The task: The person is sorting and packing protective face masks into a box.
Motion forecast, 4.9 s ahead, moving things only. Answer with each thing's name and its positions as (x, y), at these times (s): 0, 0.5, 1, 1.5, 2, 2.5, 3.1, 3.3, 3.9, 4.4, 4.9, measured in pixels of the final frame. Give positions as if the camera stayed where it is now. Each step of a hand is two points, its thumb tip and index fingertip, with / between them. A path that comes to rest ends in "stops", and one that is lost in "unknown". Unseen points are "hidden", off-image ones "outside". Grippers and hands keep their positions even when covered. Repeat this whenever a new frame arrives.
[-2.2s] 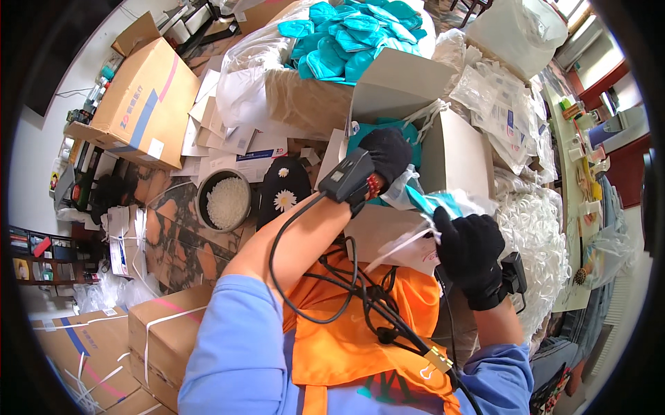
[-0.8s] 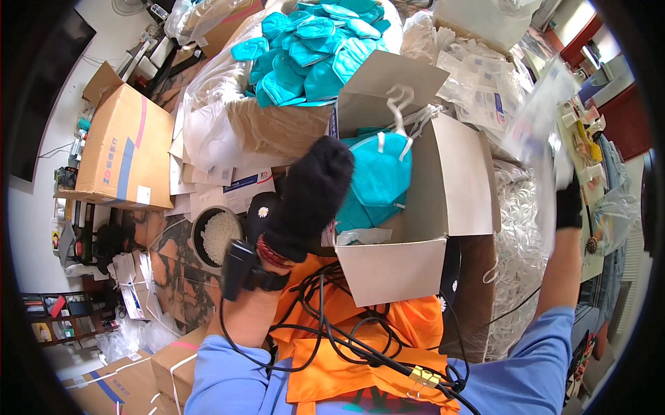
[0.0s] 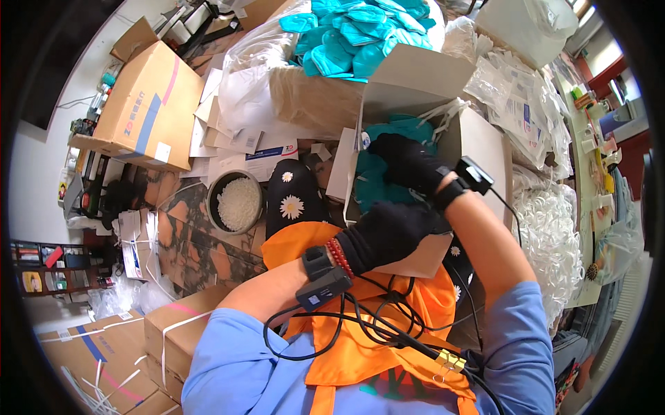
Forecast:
small stack of teal face masks: (424, 211) (408, 227) (422, 199) (446, 241) (428, 303) (473, 250) (472, 218) (450, 203) (448, 215) (453, 231) (462, 249)
bunch of white elastic mask straps: hidden hidden (419, 207) (416, 270) (394, 292) (395, 279) (421, 273) (424, 261) (426, 268) (431, 273) (479, 260)
left hand: (424, 228)/(432, 220) (400, 231)/(405, 227) (393, 191)/(398, 178) (420, 175)/(417, 156) (468, 282)/(475, 279) (416, 174)/(423, 146) (454, 222)/(462, 195) (427, 201)/(430, 178) (441, 218)/(435, 207) (448, 229)/(442, 240) (462, 261)/(460, 241)
right hand: (386, 175)/(374, 152) (402, 143)/(405, 129) (430, 186)/(419, 175) (492, 237)/(479, 205) (459, 249)/(463, 216) (493, 237)/(485, 216) (446, 241)/(438, 233) (444, 247)/(431, 239) (432, 259)/(423, 255) (451, 252)/(437, 262) (516, 213)/(512, 201)

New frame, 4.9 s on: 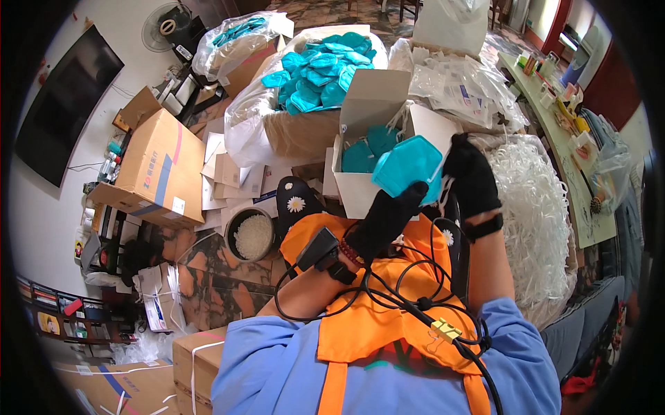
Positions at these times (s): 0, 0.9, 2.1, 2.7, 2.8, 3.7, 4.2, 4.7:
small stack of teal face masks: (409, 169) (422, 150) (389, 165) (426, 197) (406, 177) (317, 64) hidden hidden
bunch of white elastic mask straps: (443, 192) (428, 210) (434, 194) (478, 152) (516, 145) (424, 156) (426, 150) (429, 158)
left hand: (423, 190)/(421, 183) (416, 200)/(419, 182) (399, 176)/(394, 171) (431, 222)/(428, 211) (420, 197)/(421, 194) (373, 66)/(386, 70) (417, 172)/(425, 170) (417, 177)/(424, 174)
right hand: (457, 149)/(450, 142) (446, 161)/(442, 161) (437, 171)/(435, 155) (473, 140)/(470, 131) (516, 137)/(515, 127) (429, 138)/(416, 144) (435, 135)/(425, 111) (442, 120)/(429, 113)

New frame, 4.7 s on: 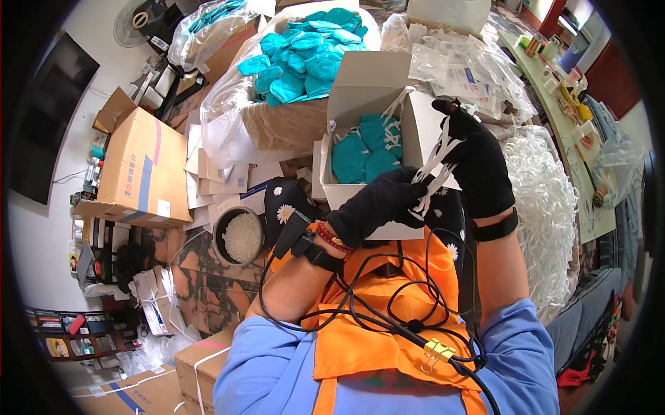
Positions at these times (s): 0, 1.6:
left hand: (422, 186)/(430, 181) (437, 192)/(445, 195)
right hand: (456, 119)/(439, 109) (452, 143)/(445, 102)

